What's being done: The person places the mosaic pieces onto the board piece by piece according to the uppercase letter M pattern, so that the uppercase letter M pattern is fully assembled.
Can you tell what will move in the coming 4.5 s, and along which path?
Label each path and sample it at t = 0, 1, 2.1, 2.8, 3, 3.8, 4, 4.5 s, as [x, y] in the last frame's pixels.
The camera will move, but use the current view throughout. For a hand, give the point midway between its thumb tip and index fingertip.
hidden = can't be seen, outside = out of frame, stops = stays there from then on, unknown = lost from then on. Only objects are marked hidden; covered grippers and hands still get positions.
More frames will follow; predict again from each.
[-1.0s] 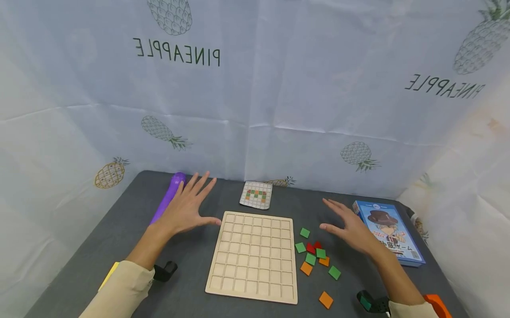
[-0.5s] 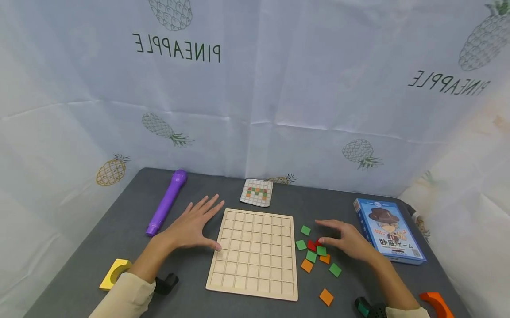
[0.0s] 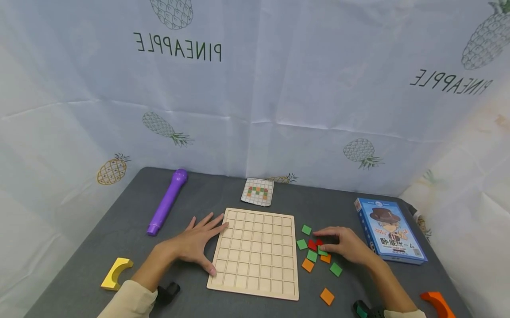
red quarter-circle tile: [320, 243] [321, 244] [325, 241] [313, 229] [306, 226] [274, 225] [267, 227] [252, 230]
right hand: [318, 243] [319, 249] [322, 248] [311, 233] [304, 231] [271, 229] [264, 232] [248, 235]

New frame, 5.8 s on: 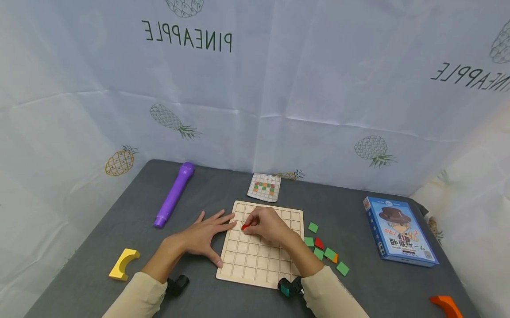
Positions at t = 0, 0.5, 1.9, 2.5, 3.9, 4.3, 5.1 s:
right hand: [244, 232] [243, 230] [247, 229] [273, 226] [312, 231] stops

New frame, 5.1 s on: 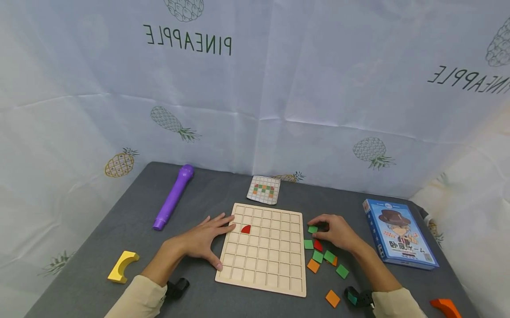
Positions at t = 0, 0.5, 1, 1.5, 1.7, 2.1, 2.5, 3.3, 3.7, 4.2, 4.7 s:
green square tile: [312, 230] [315, 226] [308, 220] [288, 221] [282, 223] [267, 225] [257, 229] stops
right hand: [311, 233] [315, 228] [308, 223] [288, 225] [281, 226] [266, 229] [255, 233] stops

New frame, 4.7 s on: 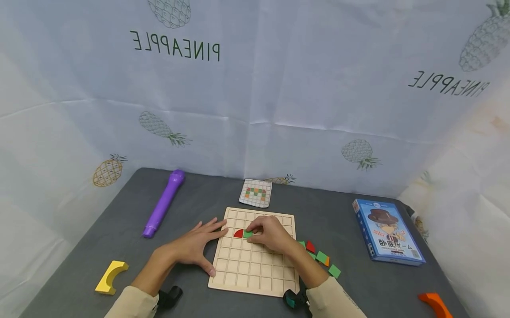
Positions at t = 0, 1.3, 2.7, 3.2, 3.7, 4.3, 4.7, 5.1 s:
orange square tile: [327, 261] [327, 261] [327, 261] [328, 258] [330, 250] [325, 239] [307, 233] [290, 230]
right hand: [246, 239] [291, 236] [323, 262] [323, 257] [327, 255] [325, 243] [307, 238] [291, 234]

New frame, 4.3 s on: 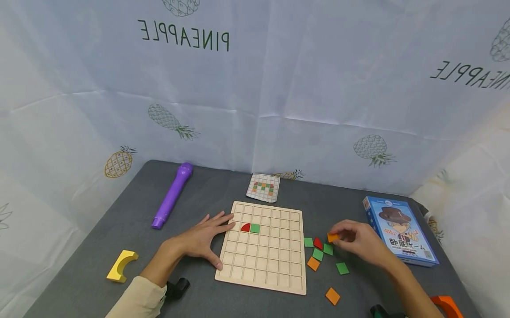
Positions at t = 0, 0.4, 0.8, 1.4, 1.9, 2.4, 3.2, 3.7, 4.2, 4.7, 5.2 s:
orange square tile: [333, 237] [315, 230] [297, 226] [276, 222] [266, 230] stops
right hand: [333, 241] [315, 235] [298, 231] [274, 227] [263, 234] stops

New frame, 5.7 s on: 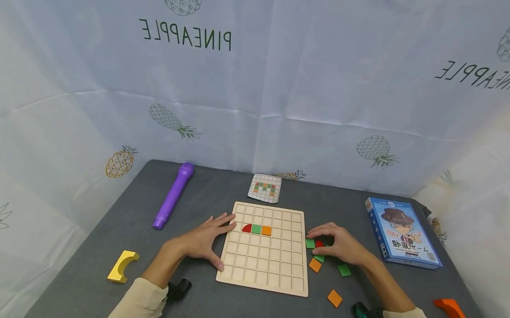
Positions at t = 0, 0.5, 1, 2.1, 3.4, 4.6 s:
green square tile: [310, 244] [310, 243] [312, 242] [299, 229] [276, 231] [276, 232]
right hand: [310, 247] [308, 247] [311, 246] [299, 233] [276, 236] [276, 238]

